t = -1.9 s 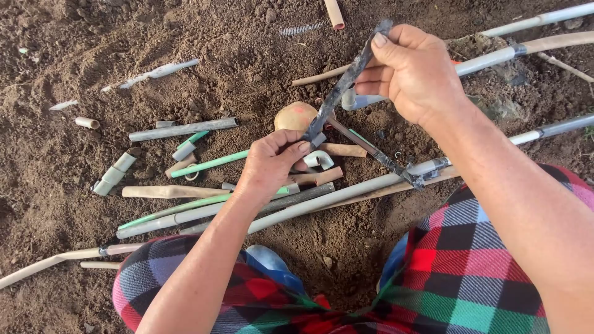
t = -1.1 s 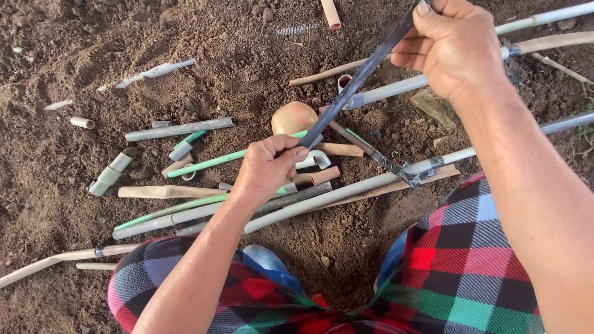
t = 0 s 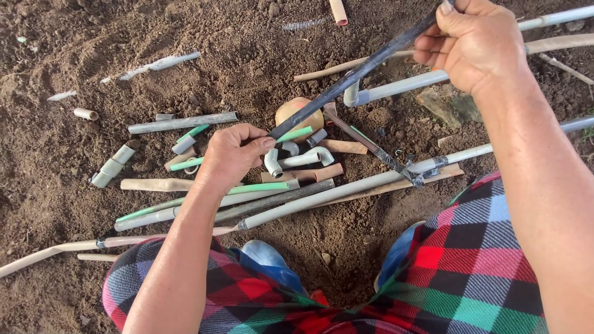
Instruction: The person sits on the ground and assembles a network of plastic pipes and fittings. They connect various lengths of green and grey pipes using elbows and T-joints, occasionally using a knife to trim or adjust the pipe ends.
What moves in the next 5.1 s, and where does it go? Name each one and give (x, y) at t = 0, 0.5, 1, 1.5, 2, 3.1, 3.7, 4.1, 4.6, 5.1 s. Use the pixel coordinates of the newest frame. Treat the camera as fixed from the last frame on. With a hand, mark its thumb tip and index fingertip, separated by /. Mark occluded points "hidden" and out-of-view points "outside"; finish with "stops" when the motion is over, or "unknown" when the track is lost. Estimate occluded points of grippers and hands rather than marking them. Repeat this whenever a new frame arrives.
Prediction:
black rubber strip: (353, 77) (352, 71) (352, 76) (342, 76) (329, 93) (303, 146) (217, 139) (216, 132) (224, 130) (208, 124)
straight green pipe: (280, 138) (280, 138) (280, 138) (280, 138) (280, 138) (280, 138) (280, 138) (280, 138) (210, 168) (237, 134)
left hand: (271, 144)/(270, 143) (258, 138)/(255, 141) (252, 148)/(250, 144) (240, 145)/(239, 146) (232, 154)/(231, 157) (318, 154)/(304, 138) (206, 108)/(209, 110) (205, 105)/(211, 106) (216, 101)/(221, 98) (192, 97)/(200, 100)
right hand: (444, 9)/(433, 8) (451, 10)/(442, 9) (455, 11)/(447, 12) (453, 6)/(448, 3) (422, 28)/(420, 29) (309, 140)/(304, 137) (346, 134)/(347, 131) (319, 139)/(307, 135) (301, 149)/(288, 136) (330, 141)/(332, 126)

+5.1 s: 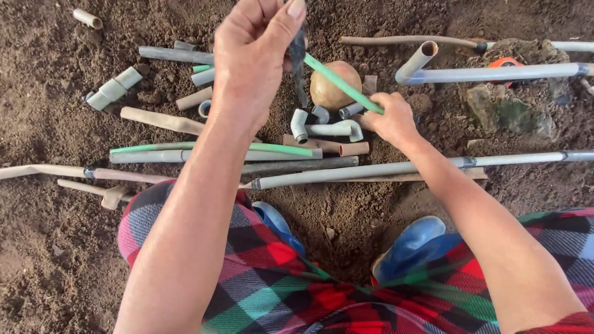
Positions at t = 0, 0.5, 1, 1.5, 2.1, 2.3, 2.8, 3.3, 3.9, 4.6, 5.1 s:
black rubber strip: (297, 54) (286, 48) (276, 60) (358, 61) hidden hidden hidden hidden hidden hidden hidden
straight green pipe: (330, 76) (310, 87) (367, 84) stops
short grey pipe with elbow: (415, 63) (415, 63) (415, 63) (408, 76) (401, 82) (425, 87) (416, 80) (413, 65) (407, 70) (417, 88) (310, 44)
long grey pipe joined to tan hose: (499, 73) (499, 73) (499, 73) (518, 85) (519, 99) (530, 112) (498, 116) (511, 109) (516, 118) (515, 124) (514, 102)
left hand: (295, 10)/(297, 19) (282, 12)/(292, 27) (269, 16)/(266, 11) (359, 63)/(361, 45) (389, 125)/(368, 83) (431, 124)/(413, 71) (437, 97)/(417, 78) (437, 86)/(408, 67) (431, 97)/(403, 76) (415, 117)/(392, 93) (333, 73)/(300, 88)
right hand: (365, 118)/(371, 103) (344, 132)/(340, 121) (452, 103)/(457, 86) (426, 103)/(429, 81) (415, 106)/(416, 104) (411, 119)/(416, 104) (402, 125)/(412, 121) (413, 106)/(421, 117) (418, 113)/(423, 123) (428, 123)/(421, 128) (430, 104)/(433, 98)

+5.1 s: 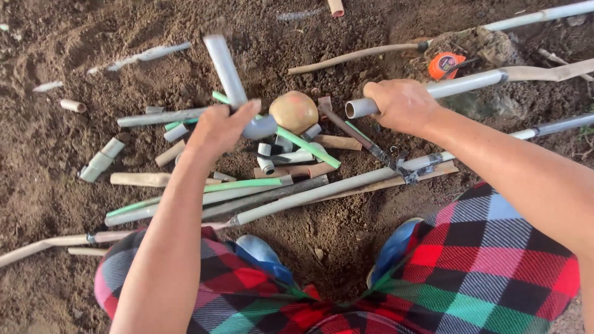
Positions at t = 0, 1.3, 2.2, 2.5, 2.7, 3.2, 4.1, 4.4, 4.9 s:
black rubber strip: hidden hidden (232, 132) (216, 108) (204, 90) (161, 139) hidden hidden hidden
straight green pipe: (281, 132) (281, 132) (281, 132) (281, 132) (276, 117) (272, 94) (274, 108) stops
curved green hose: (206, 188) (206, 188) (206, 188) (206, 188) (206, 188) (206, 188) (159, 119) (101, 100) (185, 100)
short grey pipe with elbow: (232, 85) (284, 127) stops
long grey pipe joined to tan hose: (436, 90) (417, 87) stops
left hand: (259, 104)/(241, 122) (206, 99)/(222, 82) (207, 62)/(208, 63) (178, 58)/(179, 73) (139, 63)/(151, 85) (75, 89)/(97, 116) (151, 142)/(154, 152) (152, 154)/(154, 164) (162, 161)/(162, 170)

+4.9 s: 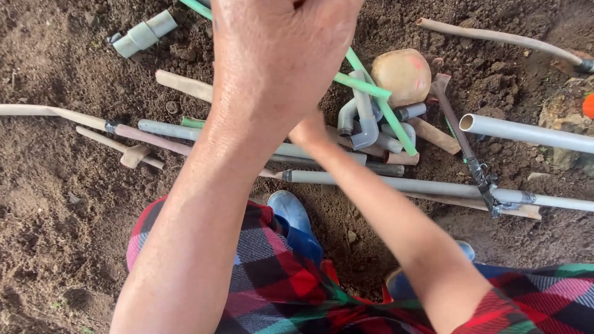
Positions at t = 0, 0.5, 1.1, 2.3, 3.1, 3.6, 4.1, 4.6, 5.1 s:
black rubber strip: hidden hidden (340, 120) (301, 197) stops
long flattened tan hose: (206, 92) (206, 92) (206, 92) (206, 92) (206, 92) (305, 87) outside hidden hidden
short tan hose piece: (345, 140) (362, 148) (396, 113) (513, 152) (350, 155) (335, 182) stops
left hand: (217, 119)/(214, 130) (320, 36)/(310, 56) (381, 116)/(378, 113) (516, 180)/(511, 140) (356, 153)/(341, 128) (317, 80)/(313, 56) (491, 136)/(513, 91) (588, 257)/outside (560, 236)/outside
right hand: (297, 102)/(291, 93) (327, 132)/(331, 131) (456, 112)/(463, 101) (539, 168)/(545, 137) outside (568, 183)/(557, 148) outside outside outside

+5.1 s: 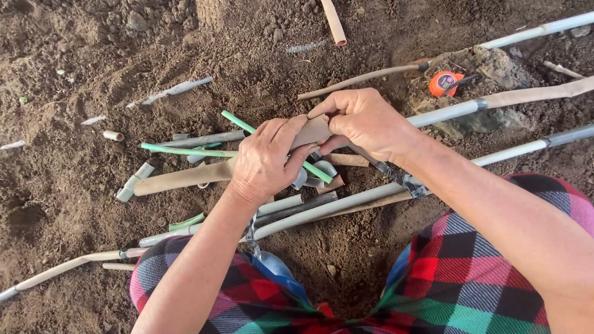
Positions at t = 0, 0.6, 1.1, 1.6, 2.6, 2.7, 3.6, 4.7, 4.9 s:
long flattened tan hose: (230, 169) (252, 140) (268, 127) (280, 129) (307, 116) (309, 110) (313, 108) (300, 110) (299, 115)
left hand: (311, 146)/(304, 116) (307, 128)/(300, 101) (301, 135)/(294, 107) (311, 132)/(302, 108) (303, 134)/(303, 114) (308, 134)/(304, 112) (311, 137)/(307, 119) (293, 135)/(289, 118) (293, 135)/(285, 119)
right hand: (325, 129)/(310, 113) (305, 121)/(307, 99) (316, 102)/(318, 87) (302, 121)/(301, 106) (299, 122)/(299, 103) (300, 121)/(303, 103) (309, 126)/(303, 102) (288, 117)/(294, 99) (289, 124)/(296, 103)

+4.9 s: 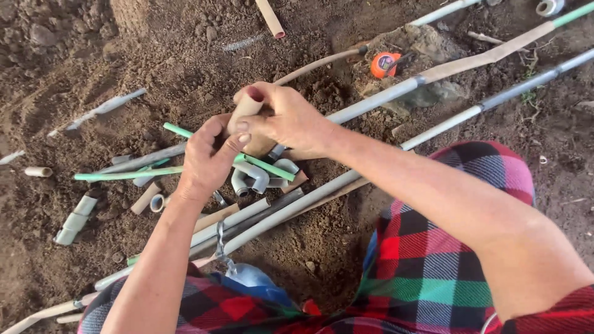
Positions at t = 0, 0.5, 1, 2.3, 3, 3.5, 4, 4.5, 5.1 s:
long grey pipe joined to tan hose: (349, 113) (369, 97) (362, 90) (356, 93) (363, 96) (354, 87) (347, 91) stops
long flattened tan hose: (241, 115) (199, 170) (207, 162) (200, 167) (166, 182) (165, 181) (157, 188) (140, 190) (200, 183)
left hand: (247, 136)/(237, 121) (266, 145)/(260, 133) (269, 139)/(266, 127) (272, 136)/(271, 117) (240, 146)/(235, 128) (233, 150)/(229, 130) (225, 160)/(223, 141) (212, 160)/(214, 143) (211, 165)/(207, 146)
right hand: (236, 126)/(240, 103) (321, 134)/(314, 118) (317, 117)/(301, 110) (306, 130)/(302, 115) (321, 120)/(311, 111) (312, 113)/(308, 108) (296, 120)/(296, 118) (331, 147)/(328, 141) (330, 153)/(326, 143)

